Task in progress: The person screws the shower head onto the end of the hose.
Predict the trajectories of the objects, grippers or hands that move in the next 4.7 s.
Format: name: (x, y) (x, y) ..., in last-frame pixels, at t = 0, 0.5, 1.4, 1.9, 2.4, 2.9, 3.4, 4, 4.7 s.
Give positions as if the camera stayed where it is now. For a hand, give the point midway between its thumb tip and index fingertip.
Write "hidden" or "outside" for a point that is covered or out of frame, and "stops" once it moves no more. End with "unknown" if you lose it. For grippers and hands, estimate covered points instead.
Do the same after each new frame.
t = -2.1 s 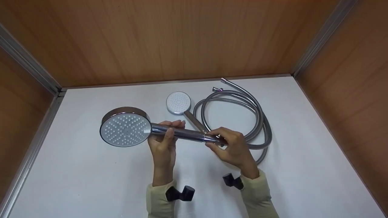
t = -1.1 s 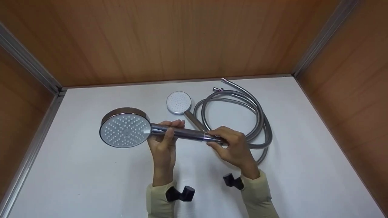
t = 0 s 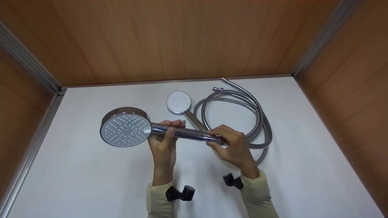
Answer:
right hand: (204, 139) (205, 138) (204, 138) (204, 139) (204, 140) (203, 139) (202, 142) (200, 144) (195, 147)

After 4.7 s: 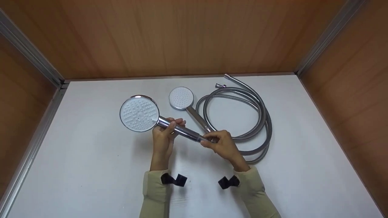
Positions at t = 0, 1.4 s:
large chrome shower head: (159, 121) (168, 125)

